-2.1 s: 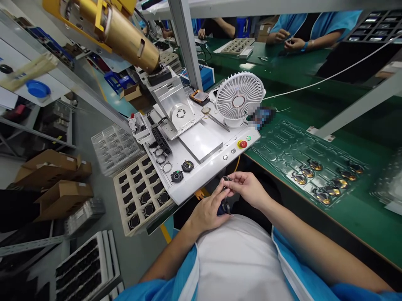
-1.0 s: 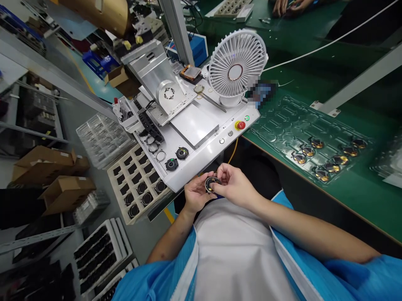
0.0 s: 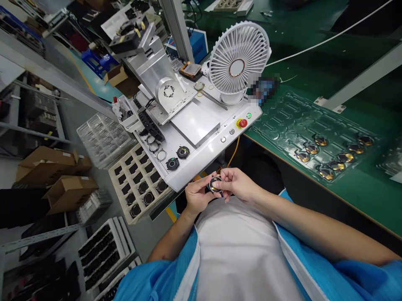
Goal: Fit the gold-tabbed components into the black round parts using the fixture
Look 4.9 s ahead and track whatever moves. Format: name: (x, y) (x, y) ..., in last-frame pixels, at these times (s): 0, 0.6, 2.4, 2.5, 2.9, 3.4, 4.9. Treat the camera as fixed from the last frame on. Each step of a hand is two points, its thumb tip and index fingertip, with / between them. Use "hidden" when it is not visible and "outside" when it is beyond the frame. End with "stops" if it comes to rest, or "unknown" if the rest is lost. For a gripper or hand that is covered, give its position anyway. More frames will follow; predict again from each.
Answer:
black round watch case: (215, 185) (207, 175) (368, 182) hidden hidden hidden hidden
black round watch case: (143, 187) (143, 187) (143, 187) (143, 187) (143, 187) (141, 190) (158, 61)
gold-tabbed component: (215, 186) (207, 175) (368, 182) hidden hidden hidden hidden
left hand: (222, 196)/(210, 178) (211, 182)/(206, 169) (228, 184)/(226, 175) (231, 185)/(228, 178) (163, 190)/(163, 191) (144, 193)/(146, 199) (174, 60)/(163, 54)
right hand: (210, 185)/(223, 183) (209, 126)/(221, 129) (350, 172)/(342, 178) unknown

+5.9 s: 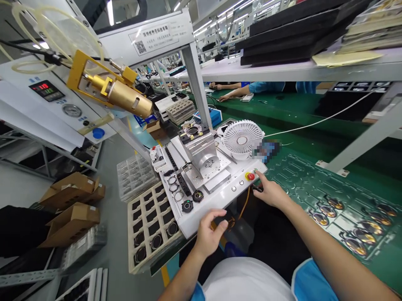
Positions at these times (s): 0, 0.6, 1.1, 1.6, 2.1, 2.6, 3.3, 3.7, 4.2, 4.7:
black round watch case: hidden (235, 229) (234, 232) (237, 238) (226, 240) (225, 235) (240, 245) (235, 247) (234, 246) (222, 231)
gold-tabbed component: (335, 204) (335, 204) (330, 200) (271, 204) (231, 216) (233, 174) (230, 207) (232, 215) (233, 217) (225, 232)
left hand: (225, 223)/(225, 216) (236, 232)/(233, 218) (238, 239)/(234, 226) (245, 252)/(239, 224) (225, 252)/(227, 216) (226, 243)/(226, 215) (247, 258)/(238, 219) (243, 262)/(235, 227) (241, 263)/(230, 227) (228, 247)/(220, 220)
right hand: (256, 190)/(256, 172) (234, 244)/(232, 212) (322, 198)/(326, 195) (268, 209)/(265, 195) (236, 219)/(231, 221) (227, 171)/(231, 171) (230, 211)/(228, 208) (230, 215)/(229, 211) (231, 215)/(237, 218) (222, 233)/(233, 227)

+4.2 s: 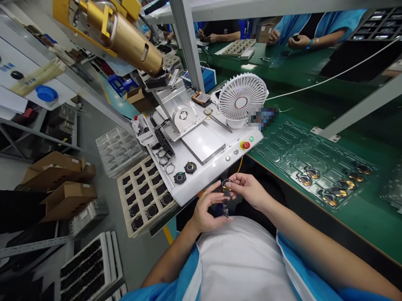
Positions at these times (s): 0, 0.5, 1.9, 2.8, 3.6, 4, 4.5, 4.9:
black round watch case: (225, 210) (215, 198) (218, 198) (212, 192) (215, 192) hidden hidden hidden
gold-tabbed component: (226, 186) (219, 199) (220, 196) (210, 194) (212, 191) hidden hidden hidden
left hand: (231, 222)/(223, 194) (220, 211)/(213, 189) (223, 209)/(214, 190) (220, 202)/(205, 179) (219, 199)/(210, 180) (228, 202)/(224, 187) (207, 198)/(205, 195) (173, 209)/(168, 208)
right hand: (224, 184)/(229, 186) (215, 200)/(225, 194) (212, 197)/(225, 198) (216, 157)/(225, 161) (215, 191)/(219, 192) (271, 182)/(280, 186) unknown

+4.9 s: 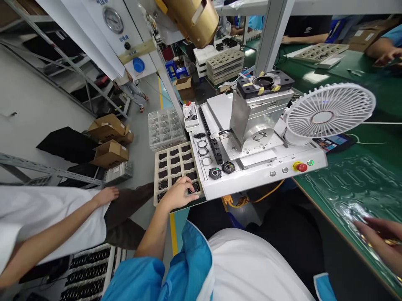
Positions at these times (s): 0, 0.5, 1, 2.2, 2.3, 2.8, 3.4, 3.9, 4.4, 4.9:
black round watch case: (264, 81) (264, 81) (262, 77) hidden hidden hidden (263, 210) (260, 212) (272, 227) (255, 215)
black round watch case: (193, 187) (192, 189) (193, 188) (275, 73) (275, 73) (275, 73) hidden hidden hidden hidden
gold-tabbed component: (390, 233) (390, 233) (390, 233) (390, 233) (390, 233) (390, 233) (390, 233) (375, 227) (273, 198) (268, 194)
left hand: (197, 197)/(193, 194) (198, 191)/(195, 196) (193, 191)/(195, 196) (275, 128)/(266, 101) (258, 168)/(256, 153) (250, 209)/(250, 201) (262, 217)/(260, 201) (262, 218)/(259, 205) (272, 244)/(274, 208) (256, 221)/(258, 200)

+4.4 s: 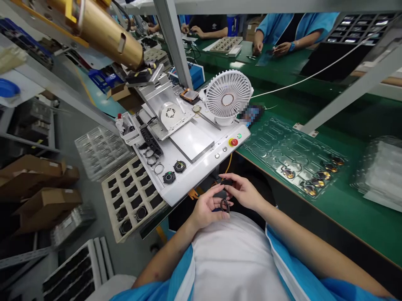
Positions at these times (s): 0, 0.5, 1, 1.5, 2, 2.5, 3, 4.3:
black round watch case: (224, 206) (210, 203) (205, 204) (222, 210) (218, 209) (202, 196) (205, 200) (200, 193)
gold-tabbed component: (219, 181) (211, 180) (213, 147) (207, 178) (213, 182) (212, 188) (205, 200) (199, 193)
left hand: (228, 220)/(224, 187) (211, 207)/(213, 187) (209, 212)/(204, 185) (230, 222)/(221, 188) (224, 220)/(219, 190) (207, 205)/(200, 188) (209, 214)/(202, 191) (207, 201)/(198, 185)
right hand: (224, 187)/(217, 178) (216, 184)/(218, 187) (209, 142)/(217, 141) (212, 177)/(210, 175) (210, 183)/(212, 182) (210, 189)/(217, 189) (204, 202)/(213, 193) (196, 194)/(208, 192)

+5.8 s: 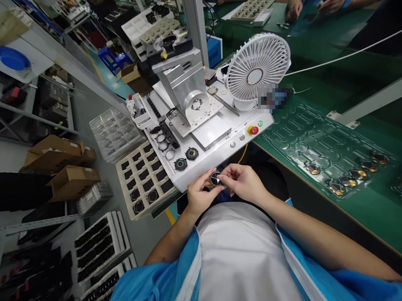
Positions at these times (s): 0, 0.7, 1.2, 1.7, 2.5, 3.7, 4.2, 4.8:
black round watch case: (170, 42) (170, 42) (170, 42) (170, 42) (171, 50) hidden hidden (226, 183)
black round watch case: (153, 196) (153, 196) (153, 196) (150, 199) (150, 199) (178, 54) (178, 54) hidden
left hand: (223, 187)/(213, 169) (235, 195)/(230, 176) (209, 195)/(205, 194) (157, 203)/(153, 206) (152, 202)/(157, 205) (191, 93)/(178, 68) (220, 187)/(219, 180) (228, 187)/(225, 174)
right hand: (215, 177)/(222, 181) (290, 171)/(297, 176) unknown

